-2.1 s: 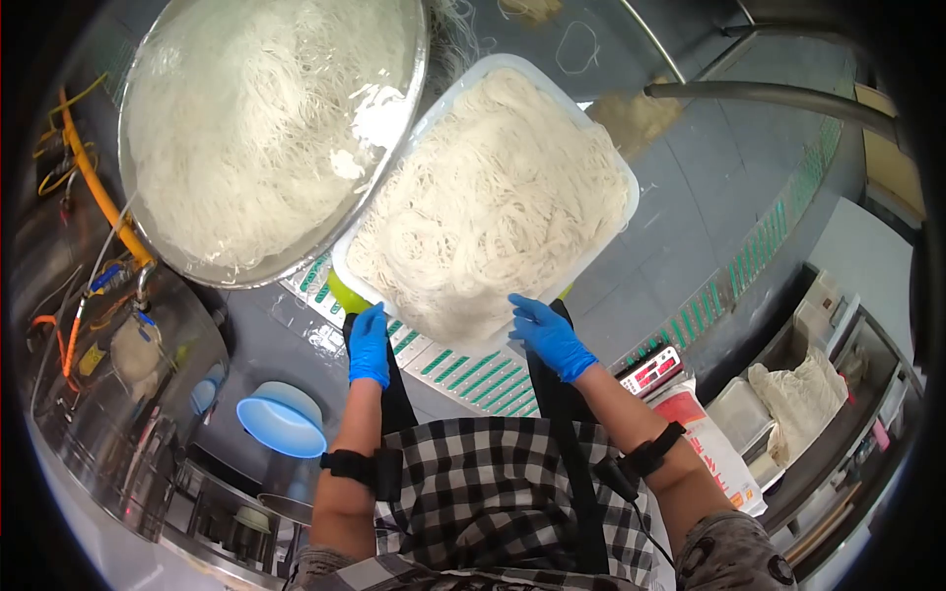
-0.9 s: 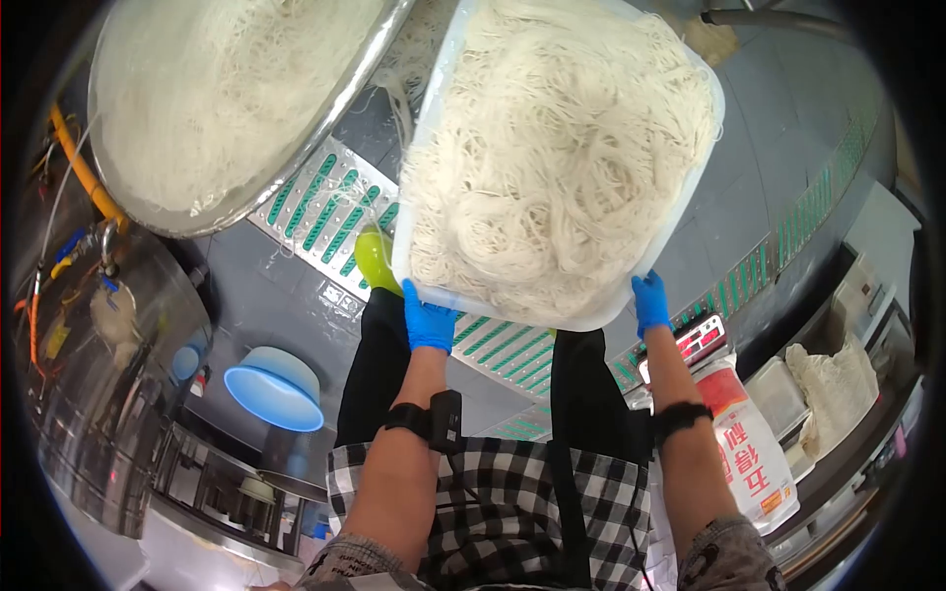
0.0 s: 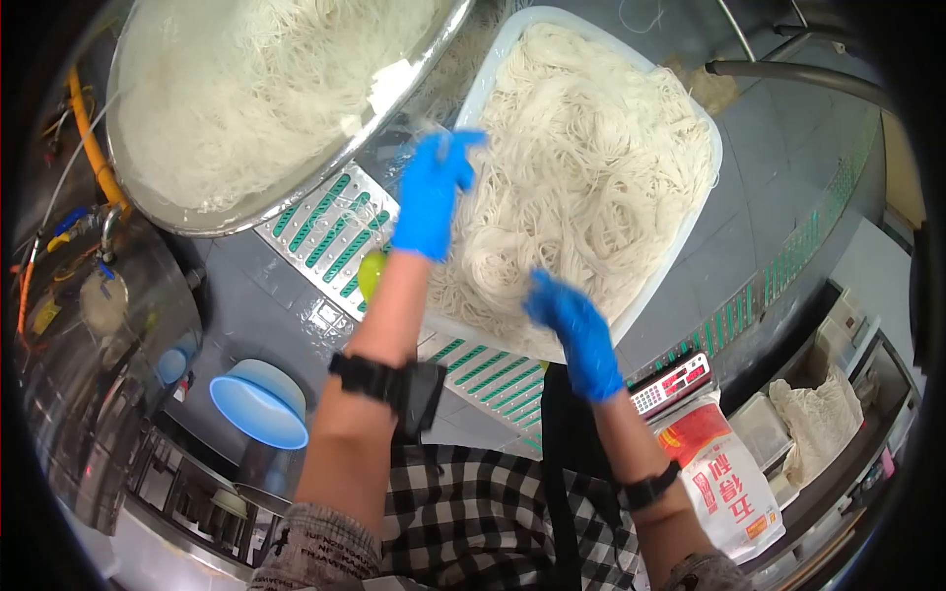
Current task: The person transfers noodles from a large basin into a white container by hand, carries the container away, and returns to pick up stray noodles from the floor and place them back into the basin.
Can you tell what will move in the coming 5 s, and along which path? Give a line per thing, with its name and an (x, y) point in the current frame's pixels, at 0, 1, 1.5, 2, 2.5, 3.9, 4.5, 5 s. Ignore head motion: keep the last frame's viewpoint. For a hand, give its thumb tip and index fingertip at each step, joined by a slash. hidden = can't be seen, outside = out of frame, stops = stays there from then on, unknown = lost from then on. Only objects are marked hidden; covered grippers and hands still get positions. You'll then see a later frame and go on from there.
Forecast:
white basket full of noodles: (579, 185) (579, 185) (579, 185) (579, 185) (580, 193) (585, 216) (548, 233) (528, 269)
left hand: (470, 147)/(481, 141) (610, 251)/(595, 259) outside (360, 48)/(379, 12) (441, 282)/(438, 247) (475, 337)/(460, 310) (434, 299)/(429, 286) (421, 337)/(419, 324)
right hand: (561, 297)/(540, 281) (623, 235)/(608, 198) (625, 258)/(610, 252) (652, 282)/(624, 276) (686, 239)/(669, 232) (636, 343)/(624, 332) (597, 335)/(604, 330) (575, 362)/(581, 358)

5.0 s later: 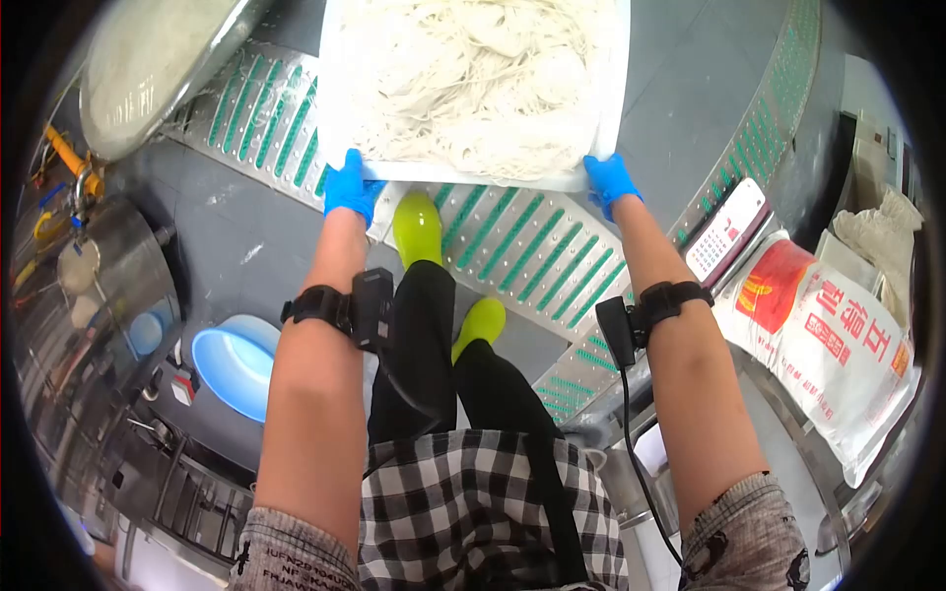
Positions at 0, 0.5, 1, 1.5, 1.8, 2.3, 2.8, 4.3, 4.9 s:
white basket full of noodles: (473, 59) (474, 151) (446, 242) (438, 308) (433, 344) (434, 373) (440, 402) (486, 408) (486, 408)
left hand: (352, 151)/(357, 152) (350, 253)/(350, 243) (341, 338)/(339, 326) (356, 401)/(355, 390) (367, 429)/(366, 420) (387, 456)/(385, 449) (387, 464)/(385, 456) (322, 579)/(325, 574) outside/(217, 590)
right hand: (584, 157)/(593, 161) (550, 275)/(564, 273) (507, 355)/(523, 350) (498, 400)/(513, 394) (494, 417)/(509, 411) (495, 440)/(507, 434) (483, 468)/(488, 461) (486, 585)/(487, 577) (502, 550)/(500, 544)

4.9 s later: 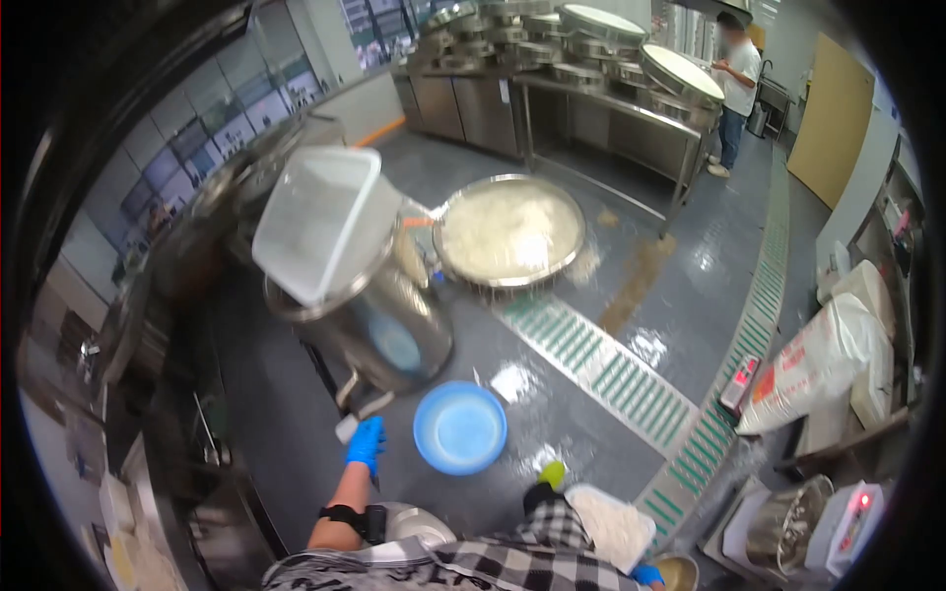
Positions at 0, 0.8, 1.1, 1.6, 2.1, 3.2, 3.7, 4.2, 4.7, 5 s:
empty white plastic basket: (322, 222) (329, 219) (330, 183) (486, 110) (526, 170) (564, 212) (566, 208) (567, 185) (584, 182) (639, 203)
left hand: (381, 420)/(385, 426) (320, 256)/(324, 262) (276, 223)/(279, 227) (439, 133)/(436, 138) (515, 219)/(519, 223) (488, 273)/(488, 277) (491, 276)/(491, 282) (561, 265)/(566, 273) (576, 275)/(582, 282) (611, 260)/(615, 267)
right hand: (629, 567)/(625, 568) (666, 371)/(663, 372) (655, 341)/(654, 349) (538, 156)/(540, 159) (547, 166)/(551, 163) (600, 230)/(606, 232) (599, 229)/(604, 231) (571, 168)/(573, 166) (576, 170)/(581, 166) (667, 199)/(672, 198)

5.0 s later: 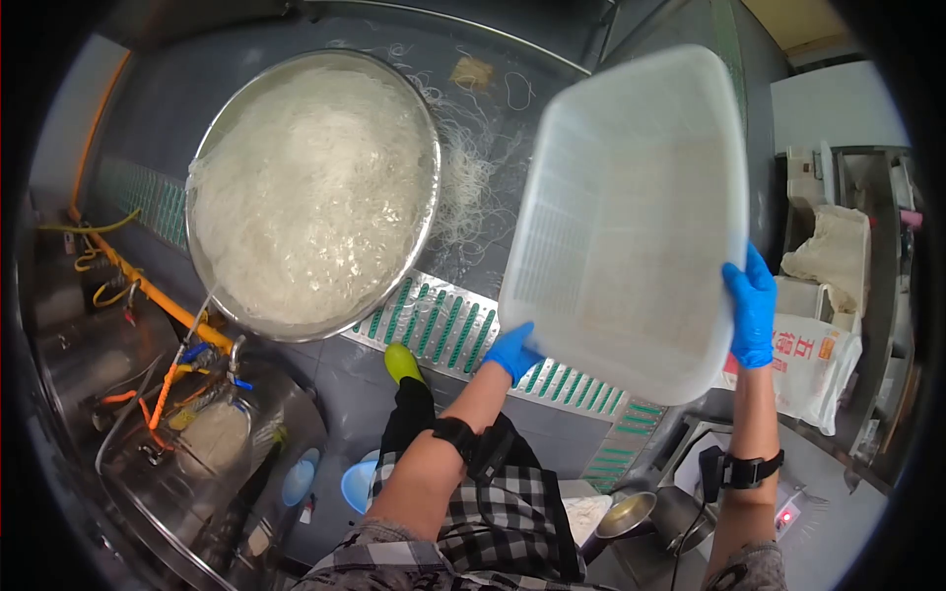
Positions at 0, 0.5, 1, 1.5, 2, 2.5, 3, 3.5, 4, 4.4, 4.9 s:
empty white plastic basket: (628, 229) (607, 294) (585, 248) (578, 238) stops
large clump of loose noodles: (464, 177) (464, 177) (460, 182) (465, 197) (354, 161) hidden hidden hidden hidden hidden hidden
small bunch of noodle strands: hidden hidden hidden hidden (491, 252) (491, 252) (491, 252) (491, 252) (488, 254) (309, 218) hidden
left hand: (533, 322)/(540, 320) (480, 286)/(464, 251) (485, 192)/(474, 159) (467, 196)/(463, 188) (315, 166)/(313, 141) (443, 267)/(447, 243) (413, 282)/(403, 286) (456, 236)/(434, 224) (471, 244)/(470, 240) (272, 213)/(258, 200) (442, 188)/(469, 162)
right hand: (724, 269)/(728, 241) (645, 360)/(651, 358) (640, 308)/(644, 306) (632, 294)/(639, 295) stops

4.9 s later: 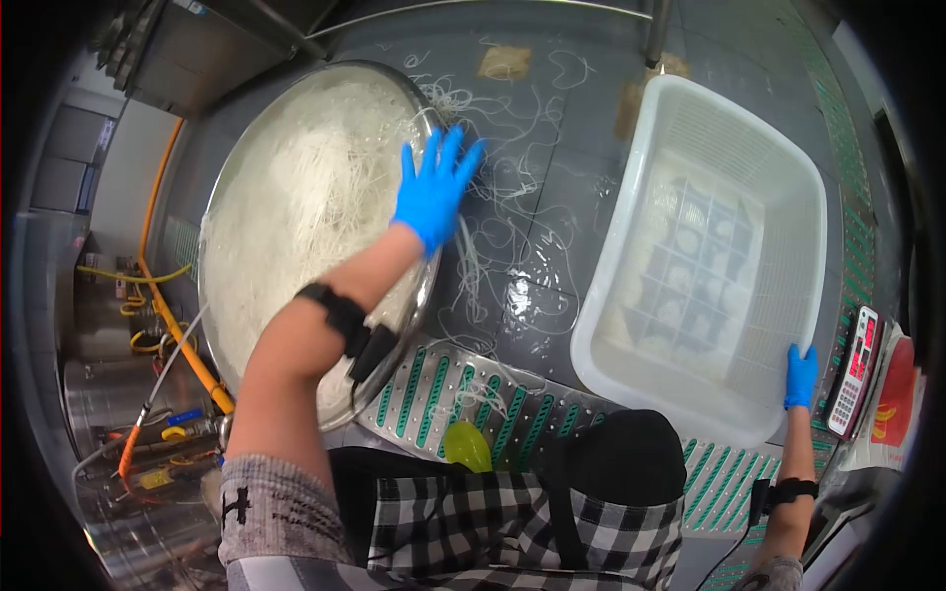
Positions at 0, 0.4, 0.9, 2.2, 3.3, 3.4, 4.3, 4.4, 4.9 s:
empty white plastic basket: (701, 266) (700, 264) (699, 262) (700, 262) (748, 274) (751, 272) (752, 218) (752, 218) (754, 227)
few long noodle strands: (464, 244) (480, 186) (162, 233) (182, 251) hidden hidden hidden hidden hidden
left hand: (447, 202)/(478, 144) (474, 157)/(476, 150) (126, 264)/(122, 256) (173, 259)/(170, 261) (538, 181)/(526, 159) (516, 156)/(508, 137) (612, 110)/(602, 85) (613, 96)/(603, 73) (461, 94)/(437, 92)
right hand: (795, 345)/(799, 342) (794, 345)/(800, 342) (792, 343)/(796, 338) (793, 343)/(795, 338) (820, 360)/(822, 356) (819, 360)/(824, 357) (822, 310)/(826, 313) (822, 312)/(827, 313) (822, 316)/(827, 321)

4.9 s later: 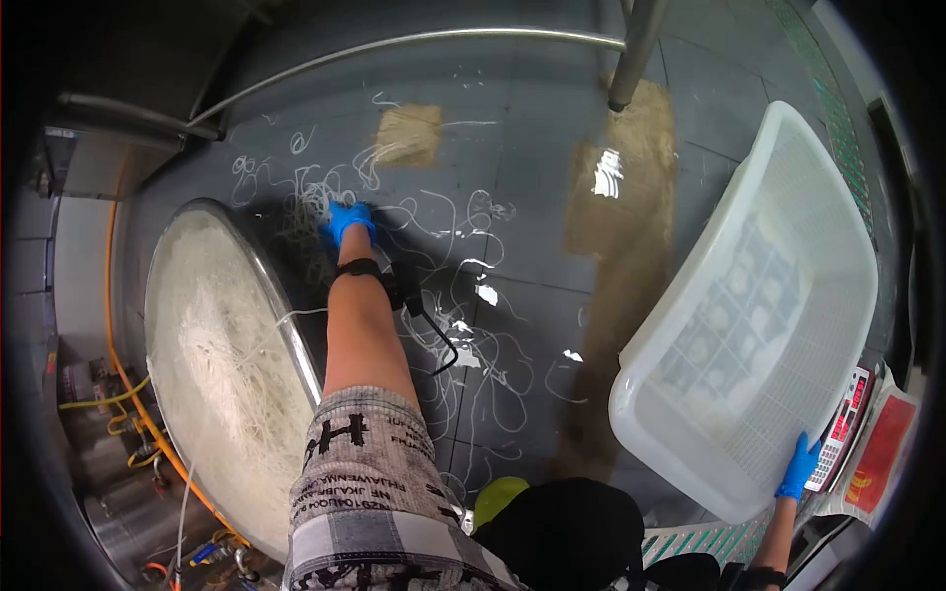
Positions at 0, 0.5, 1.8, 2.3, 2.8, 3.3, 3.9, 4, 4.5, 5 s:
tangled handful of noodles: (325, 214) (457, 260) (469, 428) (275, 574) hidden hidden hidden hidden hidden hidden
thin wisp of noodles: hidden hidden hidden hidden outside outside outside outside outside (194, 566)
left hand: (361, 200)/(331, 199) (513, 302)/(508, 293) (465, 437)/(461, 419) (204, 561)/(185, 532) (241, 439)/(221, 411) (372, 498)/(329, 445) (364, 585)/(375, 557) (345, 571)/(366, 561) (274, 585)/(278, 576) (149, 524)/(155, 514)
right hand: (805, 436)/(811, 431) (804, 431)/(808, 427) (802, 430)/(803, 422) (801, 429)/(804, 417) (802, 421)/(805, 410) stops

